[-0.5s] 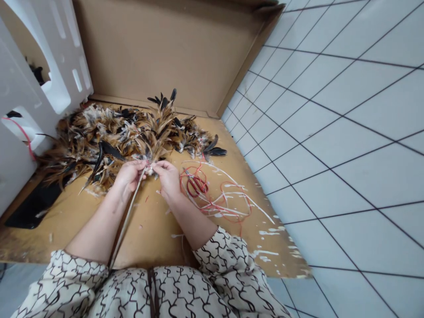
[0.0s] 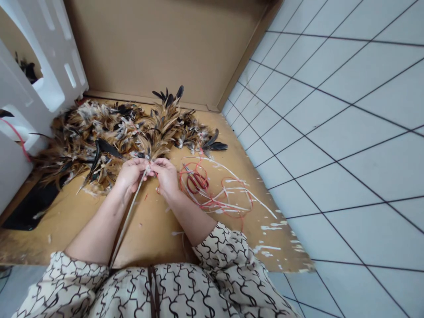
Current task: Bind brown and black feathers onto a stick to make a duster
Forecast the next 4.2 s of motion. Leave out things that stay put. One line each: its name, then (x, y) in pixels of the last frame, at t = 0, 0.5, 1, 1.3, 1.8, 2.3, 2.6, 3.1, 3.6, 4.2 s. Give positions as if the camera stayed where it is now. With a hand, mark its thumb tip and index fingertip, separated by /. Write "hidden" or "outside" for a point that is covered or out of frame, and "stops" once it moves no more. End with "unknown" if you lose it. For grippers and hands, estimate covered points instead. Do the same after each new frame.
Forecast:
feather duster on a stick: (156, 140) (159, 139) (158, 138) (160, 138) (160, 139) (162, 139) (164, 138) (163, 136) (182, 140) (189, 147)
red string: (189, 177) (189, 177) (189, 177) (189, 177) (189, 177) (189, 177) (189, 177) (202, 176) (222, 185) (211, 182)
left hand: (153, 164)/(150, 164) (155, 162)/(150, 164) (154, 160)/(149, 162) (156, 161)/(152, 162) (158, 161)/(153, 165) (157, 163)/(152, 165) (160, 162)/(153, 165) (156, 161)/(151, 166) (154, 165)/(157, 163) (157, 170)/(160, 164)
right hand: (149, 162)/(154, 163) (148, 165)/(155, 165) (146, 163)/(153, 168) (150, 160)/(156, 167) (149, 159)/(157, 166) (150, 159)/(154, 164) (152, 160)/(156, 164) (154, 161)/(156, 163) (160, 159)/(162, 165) (163, 159)/(162, 160)

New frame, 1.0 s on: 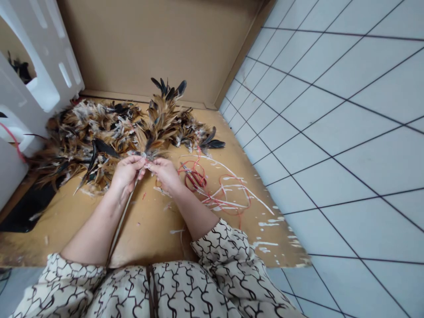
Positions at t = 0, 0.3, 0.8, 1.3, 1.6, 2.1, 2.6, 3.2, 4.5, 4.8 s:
feather duster on a stick: (154, 137) (157, 137) (156, 138) (158, 138) (161, 137) (159, 134) (178, 139) (185, 146) (155, 155) (145, 128)
red string: (187, 173) (187, 173) (187, 173) (187, 173) (187, 173) (198, 174) (217, 183) (207, 180) hidden (187, 168)
left hand: (151, 159)/(146, 161) (153, 160)/(149, 161) (155, 159)/(150, 164) (154, 162)/(149, 164) (156, 161)/(150, 164) (153, 159)/(148, 165) (151, 164)/(154, 162) (154, 169)/(158, 162) (129, 170)/(122, 167) (124, 157)/(114, 157)
right hand: (143, 163)/(151, 167) (147, 159)/(153, 166) (146, 158)/(154, 164) (147, 158)/(151, 163) (149, 159)/(153, 163) (151, 160)/(153, 162) (156, 158)/(159, 163) (160, 157)/(159, 159) unknown

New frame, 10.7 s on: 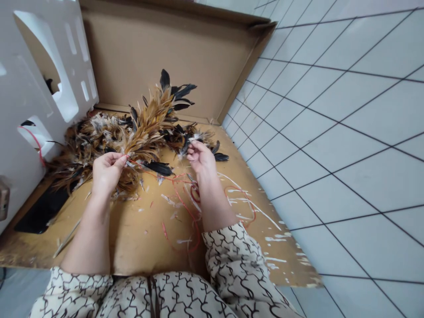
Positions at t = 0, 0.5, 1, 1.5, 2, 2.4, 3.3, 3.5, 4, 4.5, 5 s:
feather duster on a stick: (141, 133) (142, 135) (142, 133) (142, 135) (142, 134) (141, 135) (153, 138) (157, 140) (161, 143) stops
brown feather tuft with white base: (197, 137) (158, 157) (200, 133) (192, 126) (177, 149) (174, 151) (143, 161) (145, 160) hidden hidden hidden
left hand: (128, 157)/(126, 157) (128, 157)/(128, 159) (128, 157)/(127, 158) (128, 157)/(126, 158) (129, 157)/(127, 158) (128, 157)/(127, 158) (135, 160)/(134, 162) (140, 162)/(137, 165) (142, 164)/(142, 167) stops
right hand: (189, 143)/(190, 143) (149, 167)/(151, 167) (188, 148)/(193, 146) (187, 138)/(191, 137) (175, 155)/(170, 155) (173, 156)/(170, 156) (134, 169)/(138, 174) (133, 169)/(137, 174) (137, 169)/(140, 180) (137, 174)/(138, 180) (138, 164)/(139, 173)

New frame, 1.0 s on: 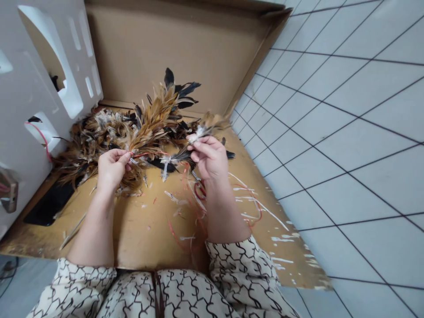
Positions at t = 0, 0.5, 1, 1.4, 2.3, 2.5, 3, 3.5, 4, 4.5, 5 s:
feather duster on a stick: (146, 129) (145, 131) (146, 130) (145, 131) (157, 134) (160, 136) (165, 139) stops
brown feather tuft with white base: (205, 128) (197, 122) (181, 145) (178, 148) (147, 158) (148, 156) hidden hidden hidden hidden hidden
left hand: (131, 153)/(130, 155) (131, 153)/(130, 155) (132, 153)/(131, 155) (131, 153)/(130, 154) (138, 156)/(138, 159) (143, 159)/(141, 162) (145, 160)/(145, 163) stops
right hand: (193, 144)/(198, 142) (192, 134)/(196, 133) (178, 152)/(174, 152) (176, 153)/(174, 153) (137, 165)/(141, 171) (136, 166)/(140, 171) (140, 166)/(143, 176) (140, 171)/(141, 176) (141, 160)/(142, 169) (144, 163)/(143, 165) unknown

